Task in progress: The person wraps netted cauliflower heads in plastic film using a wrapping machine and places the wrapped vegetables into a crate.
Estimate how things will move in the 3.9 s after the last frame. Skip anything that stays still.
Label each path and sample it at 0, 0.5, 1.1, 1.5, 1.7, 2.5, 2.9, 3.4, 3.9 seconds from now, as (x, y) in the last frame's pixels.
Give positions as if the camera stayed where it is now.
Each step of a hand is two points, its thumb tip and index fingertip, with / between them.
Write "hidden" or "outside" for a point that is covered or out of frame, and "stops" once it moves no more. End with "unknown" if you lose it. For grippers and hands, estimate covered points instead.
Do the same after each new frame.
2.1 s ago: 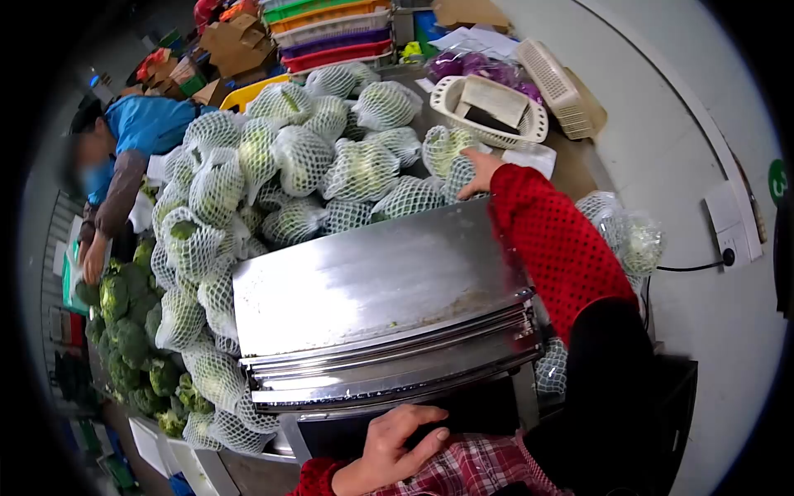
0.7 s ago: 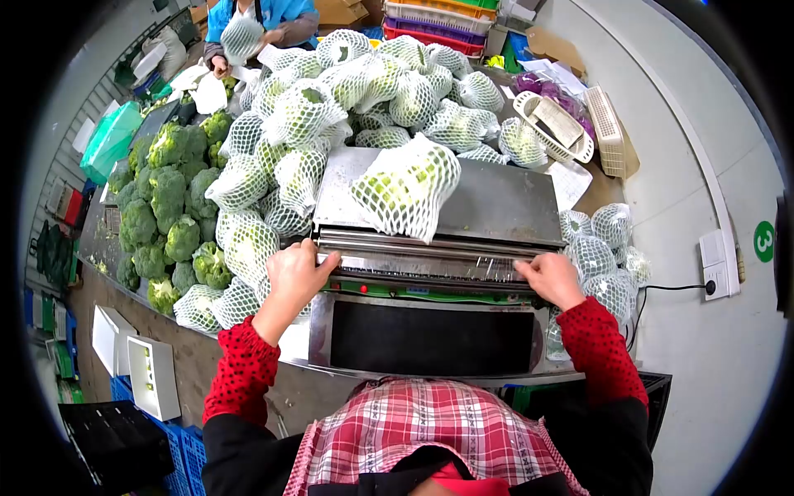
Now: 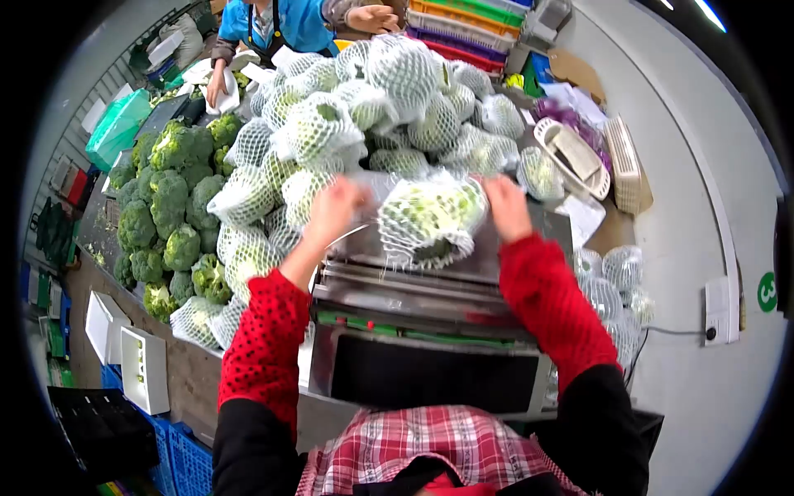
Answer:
netted cauliflower head: (431, 221) (443, 230) (428, 377) (394, 429) (396, 426) (519, 417) (642, 301) stops
netted cauliflower head: (478, 151) (478, 151) (478, 151) (478, 151) (478, 151) (478, 151) (478, 151) (431, 163) (453, 236)
clear plastic film: (422, 198) (441, 253) (431, 366) (417, 429) (399, 425) (530, 418) hidden hidden hidden
left hand: (350, 186)/(356, 187) (400, 243)/(418, 200) (342, 385)/(369, 388) (325, 418)/(325, 423) (384, 425)/(382, 422) (498, 446)/(512, 392) (455, 209)/(432, 179) (434, 161)/(400, 154) (461, 207)/(444, 181)
right hand: (496, 176)/(488, 187) (482, 237)/(484, 206) (503, 404)/(486, 389) (483, 420)/(478, 431) (428, 430)/(427, 429) (563, 416)/(550, 392) (669, 293)/(653, 289) (461, 180)/(467, 141) (488, 242)/(485, 262)

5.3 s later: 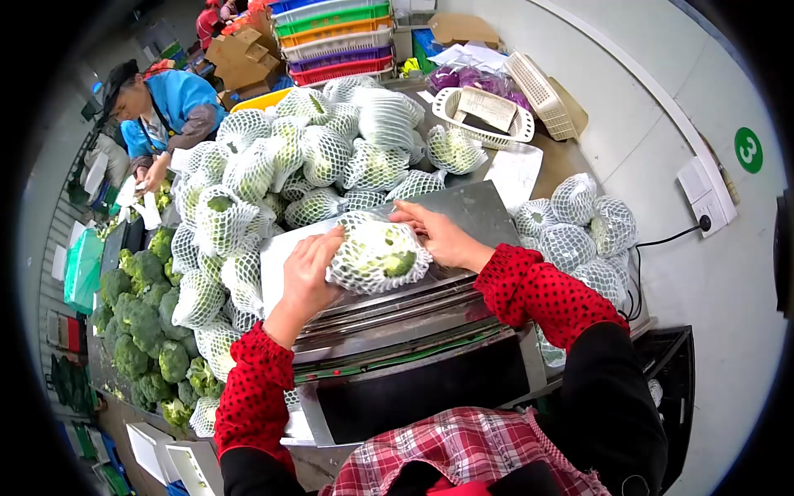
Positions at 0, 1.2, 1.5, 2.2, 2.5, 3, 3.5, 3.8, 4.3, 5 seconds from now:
netted cauliflower head: (376, 254) (407, 444) (410, 477) (657, 302) (634, 297) hidden hidden hidden hidden hidden
white label sheet: (515, 174) (515, 174) (515, 174) (515, 174) (515, 174) (517, 164) (529, 85) (446, 166) (446, 170) (543, 335)
white oval plastic basket: (484, 117) (484, 117) (484, 117) (484, 117) (484, 117) (484, 117) (484, 117) (484, 117) (441, 98) hidden
left hand: (342, 277)/(342, 242) (383, 446)/(386, 448) (409, 454)/(413, 439) (498, 426)/(501, 395) (452, 298)/(446, 275) (449, 186)/(427, 170) (444, 175)/(424, 158) (421, 158)/(422, 153) (426, 163)/(425, 158) (475, 285)/(467, 252)
right hand: (405, 242)/(392, 210) (452, 431)/(452, 431) (398, 455)/(390, 437) (692, 298)/(675, 288) (656, 269)/(657, 266) (522, 164)/(529, 164) (541, 85)/(540, 81) (488, 119)/(482, 127) (466, 119)/(466, 122) (591, 355)/(597, 325)

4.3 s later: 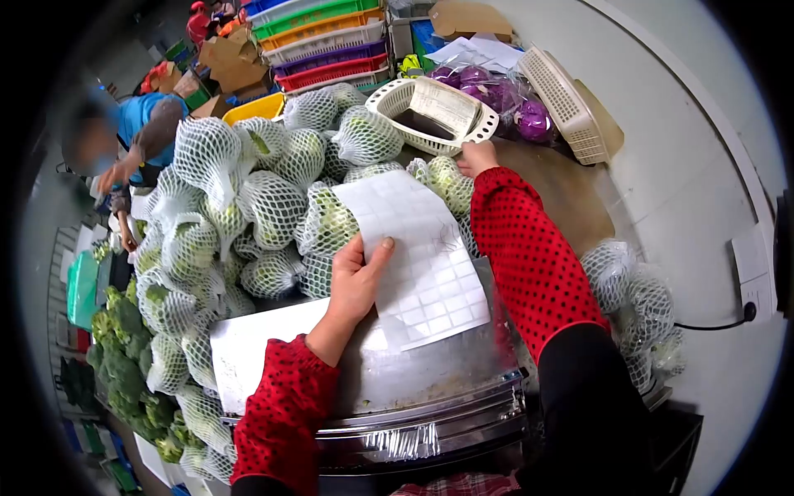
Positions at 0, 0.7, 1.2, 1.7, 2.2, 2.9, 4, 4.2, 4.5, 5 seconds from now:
netted cauliflower head: (167, 304) hidden hidden hidden hidden (164, 299) (298, 391) (297, 407) (301, 403) (317, 399)
white label sheet: (416, 257) outside outside outside hidden hidden hidden hidden hidden hidden
left hand: (387, 243)/(389, 231) outside/(395, 469) outside outside outside (184, 329)/(149, 306) (252, 420)/(236, 420) (265, 443)/(241, 410) (268, 460)/(254, 413) (264, 451)/(262, 459)
right hand: (465, 144)/(465, 147) outside unknown

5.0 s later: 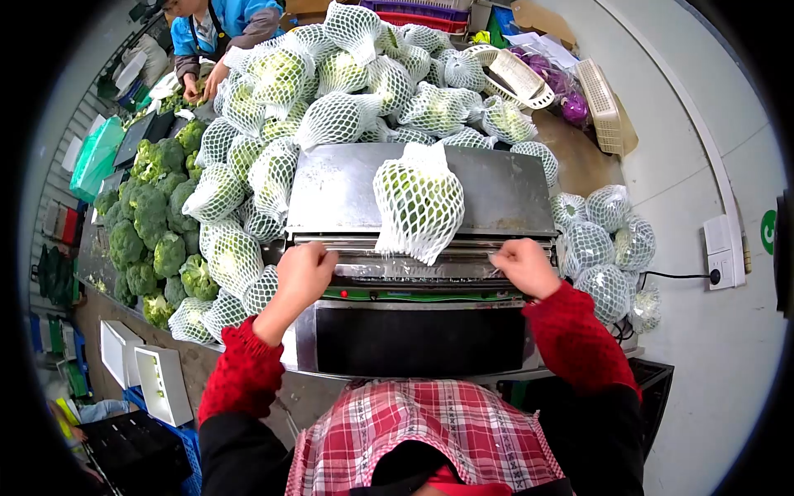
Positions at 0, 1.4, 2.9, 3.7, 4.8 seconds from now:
netted cauliflower head: (418, 202) (411, 334) (567, 237) hidden hidden
netted cauliflower head: (535, 161) (535, 161) (535, 161) (532, 158) (429, 203)
left hand: (332, 258)/(320, 272) (336, 373)/(350, 367) (498, 335)/(500, 287) (478, 209)/(478, 198) (405, 156)/(408, 153)
right hand: (498, 264)/(506, 273) (482, 350)/(452, 351) (595, 254)/(607, 214) (540, 149)/(539, 160) (441, 138)/(421, 150)

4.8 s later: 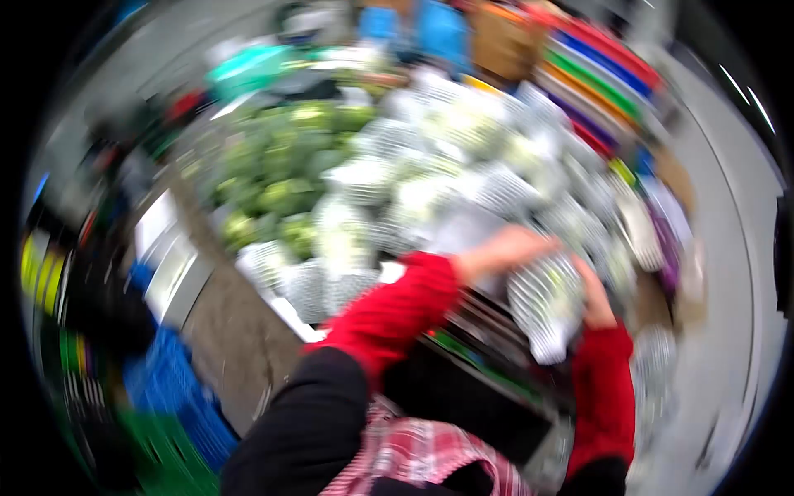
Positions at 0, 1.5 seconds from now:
left hand: (547, 256)/(546, 254) (557, 263)/(555, 267)

